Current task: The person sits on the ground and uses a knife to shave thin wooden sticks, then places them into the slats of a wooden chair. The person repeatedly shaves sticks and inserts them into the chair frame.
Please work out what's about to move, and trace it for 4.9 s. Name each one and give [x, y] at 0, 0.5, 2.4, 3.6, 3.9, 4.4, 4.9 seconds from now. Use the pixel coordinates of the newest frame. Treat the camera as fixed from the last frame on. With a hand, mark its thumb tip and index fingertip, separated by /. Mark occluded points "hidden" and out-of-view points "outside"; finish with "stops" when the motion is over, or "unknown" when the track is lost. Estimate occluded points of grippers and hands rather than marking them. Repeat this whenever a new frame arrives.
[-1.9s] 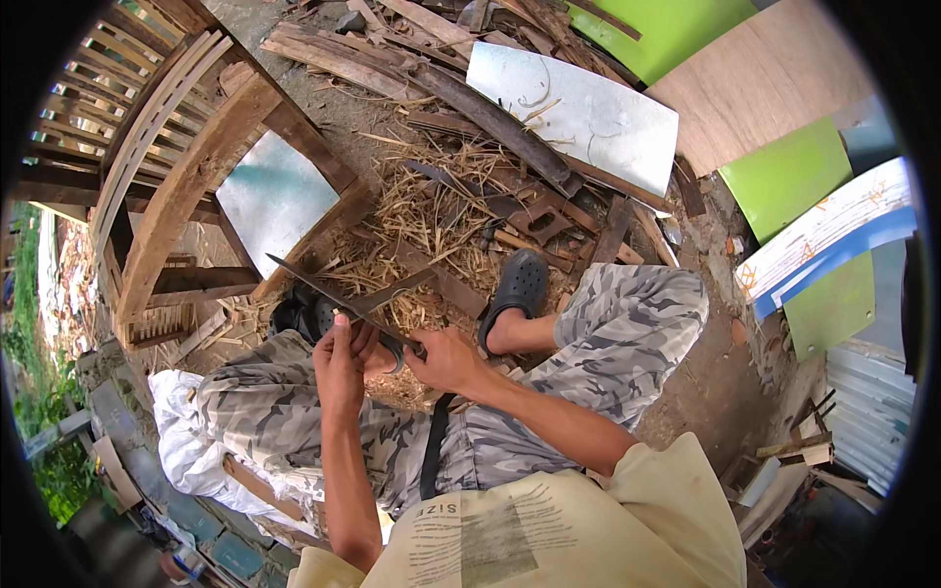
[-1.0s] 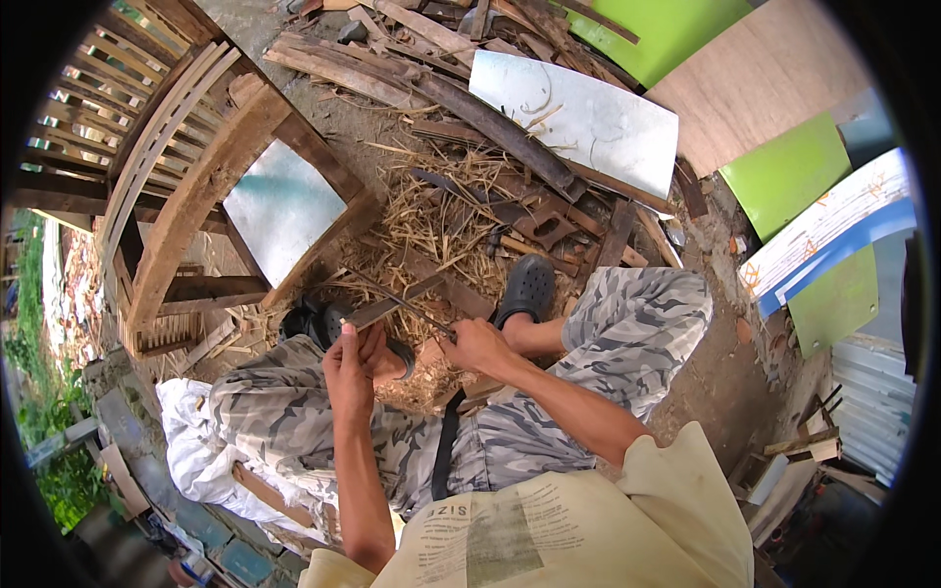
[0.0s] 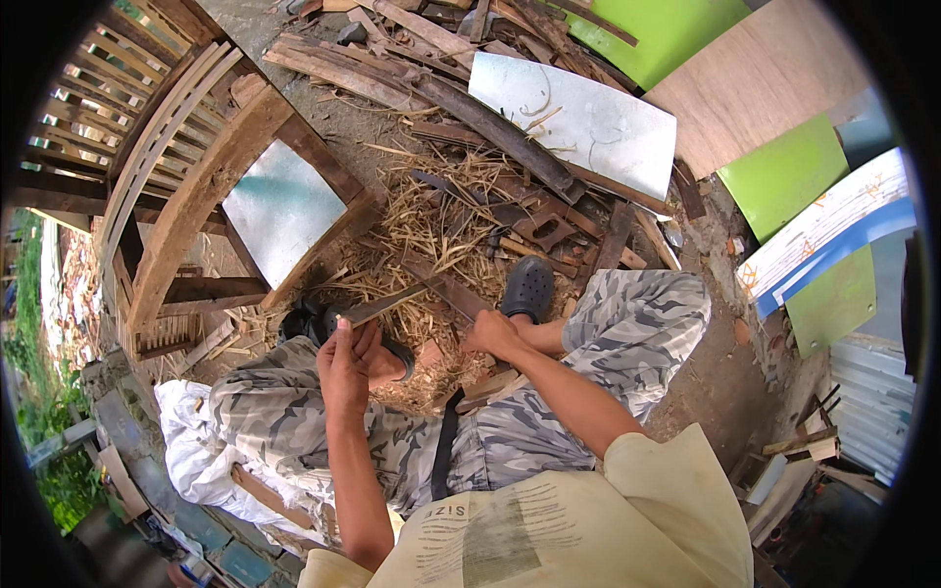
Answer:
long machete knife: [441, 301] [439, 301] [399, 317] [424, 305] [436, 306] [433, 305] [409, 304]
pale shaved wooden slat: [391, 300] [381, 305] [376, 301] [371, 301] [371, 300] [365, 300] [379, 300]
left hand: [342, 320]/[366, 319] [316, 315]/[335, 317] [322, 309]/[332, 318] [319, 307]/[331, 315] [321, 308]/[332, 315] [316, 310]/[327, 318] [327, 310]/[343, 319]
right hand: [468, 336]/[480, 334] [465, 331]/[476, 329] [430, 345]/[443, 345] [457, 340]/[469, 337] [462, 337]/[473, 336] [463, 336]/[473, 332] [445, 334]/[458, 333]

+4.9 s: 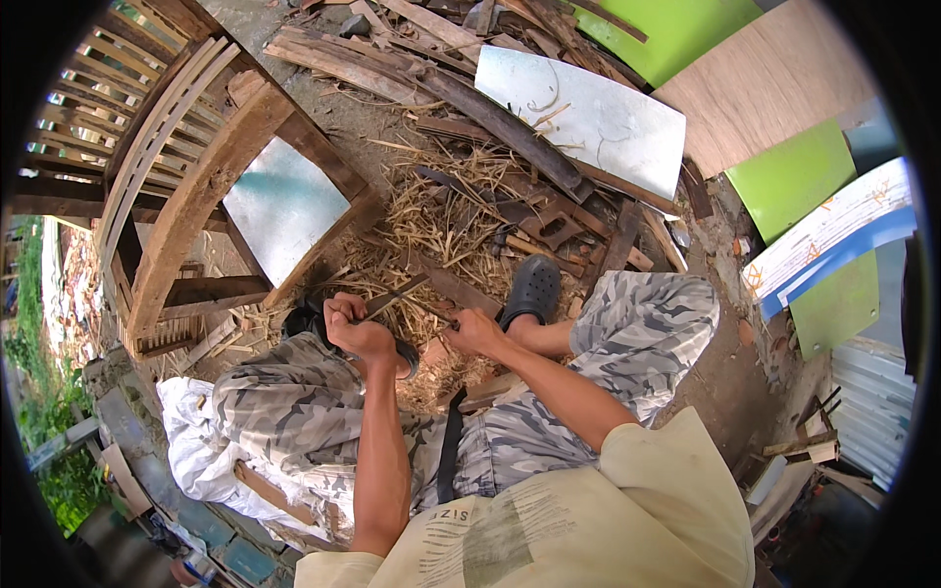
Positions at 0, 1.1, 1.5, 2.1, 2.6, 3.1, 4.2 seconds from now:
long machete knife: [415, 301] [446, 301] [450, 301] [430, 301] [454, 294] [430, 302] [414, 309]
left hand: [332, 310]/[349, 319] [328, 313]/[341, 321] [322, 323]/[335, 329] [332, 326]/[345, 333] [329, 329]/[339, 338] [328, 328]/[340, 337] [314, 332]/[328, 339]
right hand: [451, 332]/[464, 331] [468, 335]/[482, 335] [469, 342]/[482, 334] [463, 333]/[475, 336] [470, 323]/[481, 326] [465, 326]/[475, 329] [460, 332]/[472, 336]

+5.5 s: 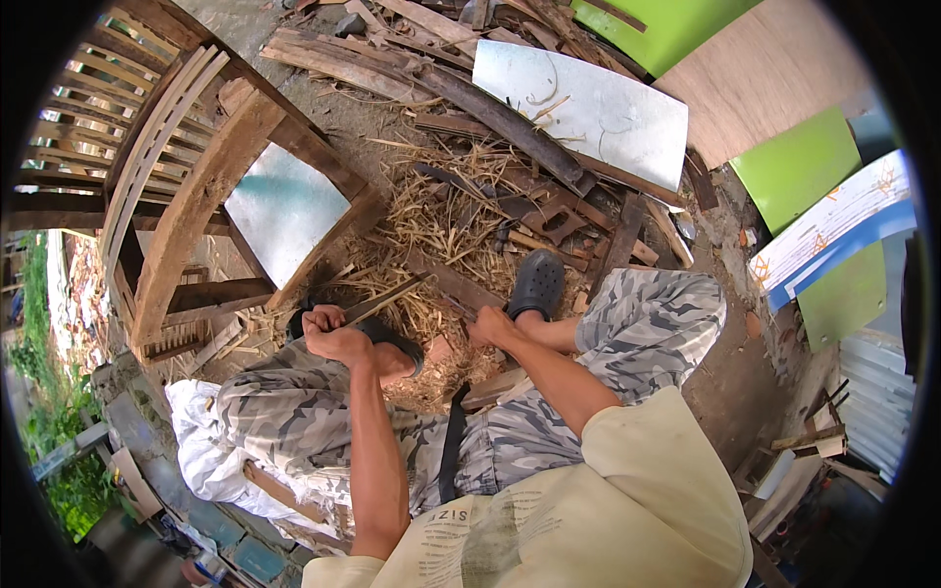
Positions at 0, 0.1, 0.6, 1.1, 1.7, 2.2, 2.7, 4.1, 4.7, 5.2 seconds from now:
long machete knife: [445, 300] [456, 295] [408, 306] [454, 297] [449, 297] [484, 220] [500, 133] [397, 167] [457, 192] [387, 293]
pale shaved wooden slat: [378, 301] [382, 301] [381, 303] [383, 305] [376, 299] [366, 276] [398, 263] [430, 303] [411, 291] [399, 295]
left hand: [314, 322]/[326, 328] [317, 321]/[329, 329] [311, 326]/[324, 332] [317, 322]/[330, 330] [300, 320]/[315, 329] [265, 348]/[277, 353] [286, 341]/[297, 349] [409, 235]/[430, 223] [349, 297]/[366, 283] [346, 309]/[360, 297]
right hand: [476, 330]/[487, 330] [472, 326]/[485, 325] [455, 329]/[471, 330] [474, 328]/[485, 332] [473, 328]/[484, 324] [484, 263]/[499, 272] [473, 212]/[487, 223] [429, 255]/[432, 247] [463, 259]/[477, 262] [425, 343]/[435, 337]

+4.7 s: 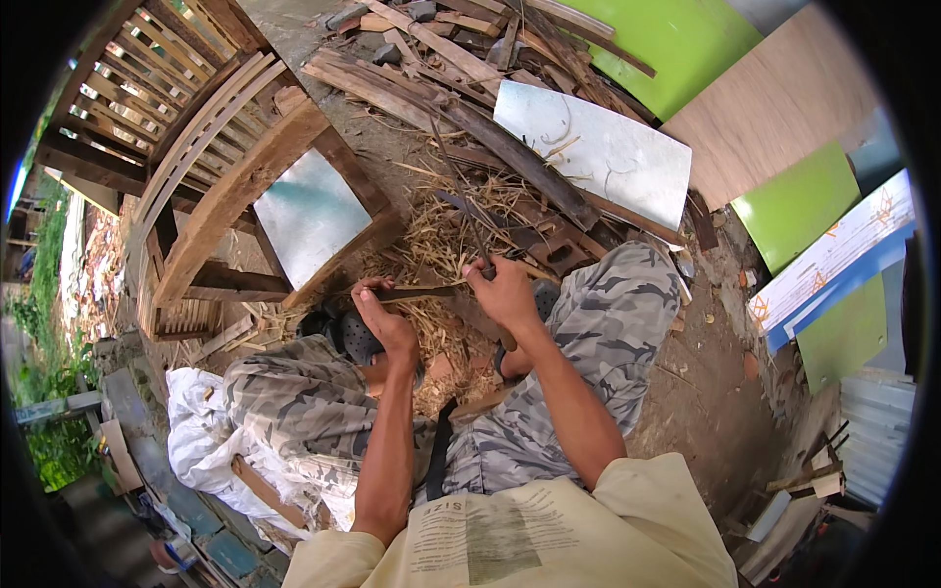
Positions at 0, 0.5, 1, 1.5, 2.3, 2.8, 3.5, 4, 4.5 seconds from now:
long machete knife: [465, 210] [394, 298] [385, 295] [435, 311] [426, 311] [432, 306] [429, 314] [413, 319] [434, 320]
pale shaved wooden slat: [416, 293] [405, 296] [405, 296] [402, 296] [390, 299] [400, 290] [394, 296] stops
left hand: [360, 290]/[377, 281] [356, 301]/[370, 293] [357, 301]/[357, 296] [349, 302]/[354, 303] [327, 311]/[337, 312] [335, 289]/[348, 297] [336, 287]/[348, 302] [338, 295]/[342, 310] [337, 298]/[342, 314]
right hand: [465, 269]/[478, 275] [424, 346]/[433, 344] [425, 344]/[436, 345] [444, 342]/[455, 346] [445, 339]/[456, 340] [445, 338]/[460, 346] [448, 346]/[462, 348] [445, 348]/[455, 347] [459, 351]/[470, 349]

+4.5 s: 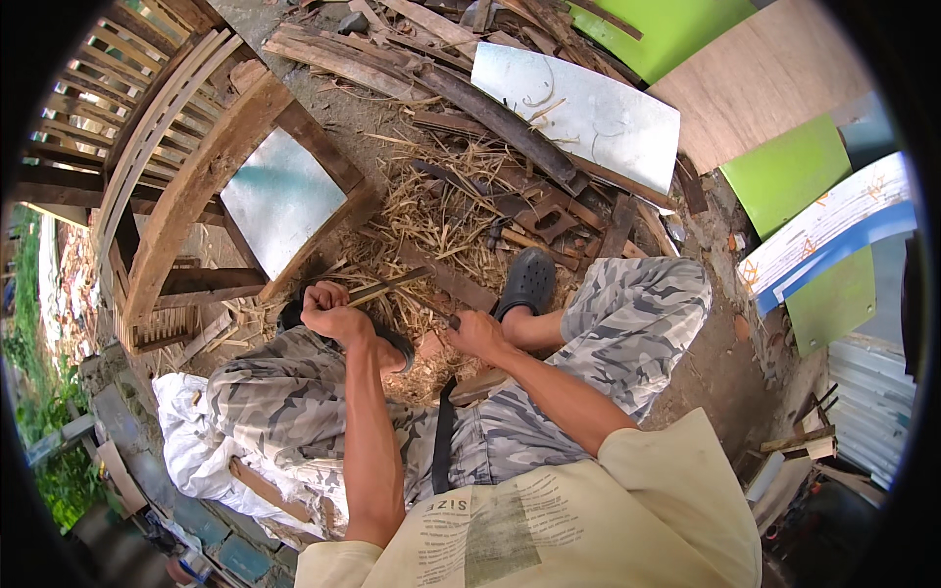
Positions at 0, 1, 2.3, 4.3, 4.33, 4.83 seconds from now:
long machete knife: [422, 300] [446, 301] [383, 301] [423, 303] [438, 306] [454, 298]
left hand: [318, 292]/[325, 309] [315, 291]/[321, 307] [315, 293]/[326, 308] [300, 300]/[310, 317] [300, 302]/[310, 319] [294, 295]/[306, 308]
right hand: [451, 331]/[462, 327] [471, 338]/[483, 330] [429, 338]/[441, 333] [465, 334]/[476, 334] [466, 337]/[478, 337] [470, 336]/[486, 329]

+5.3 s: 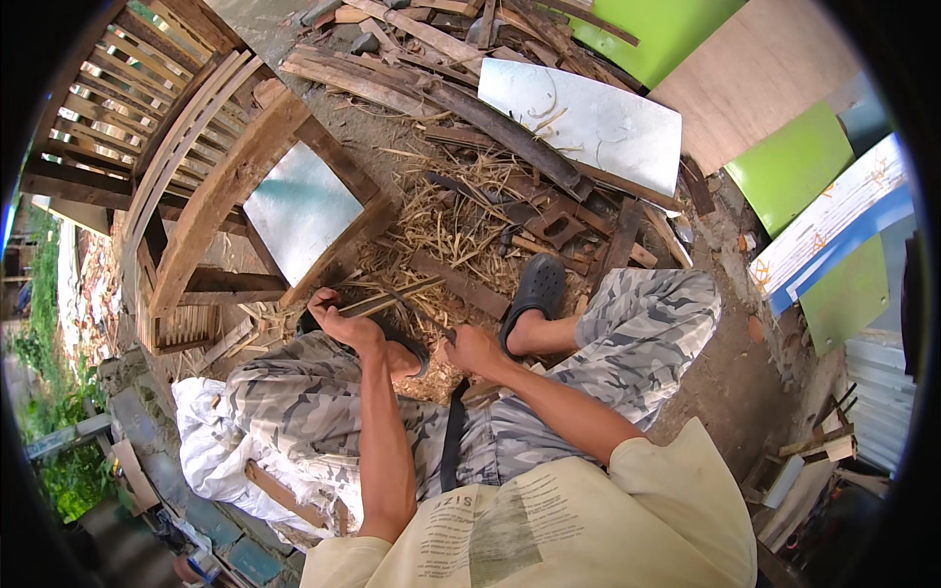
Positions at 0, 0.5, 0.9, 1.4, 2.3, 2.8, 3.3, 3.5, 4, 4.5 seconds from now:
long machete knife: [412, 306] [442, 304] [488, 245] [600, 105] [629, 131] [505, 86] [454, 81] [469, 80] [456, 95] [453, 92]
pale shaved wooden slat: [385, 298] [380, 294] [376, 277] [449, 232] [436, 230] [264, 217] [194, 170] [201, 161] stops
left hand: [330, 308]/[334, 296] [321, 301]/[333, 289] [282, 317]/[303, 321] [292, 309]/[309, 315] [289, 290]/[311, 280] [182, 328]/[187, 324] [129, 266]/[126, 287] [141, 236]/[123, 244] [163, 177]/[163, 173] [166, 179]/[156, 176]
right hand: [450, 346]/[462, 340] [468, 340]/[479, 338] [494, 283]/[508, 291] [572, 189]/[572, 197] [561, 169]/[578, 163] [476, 158]/[483, 156] [450, 171]/[456, 168] [461, 168]/[467, 165] [456, 176]/[466, 177] [457, 174]/[465, 177]

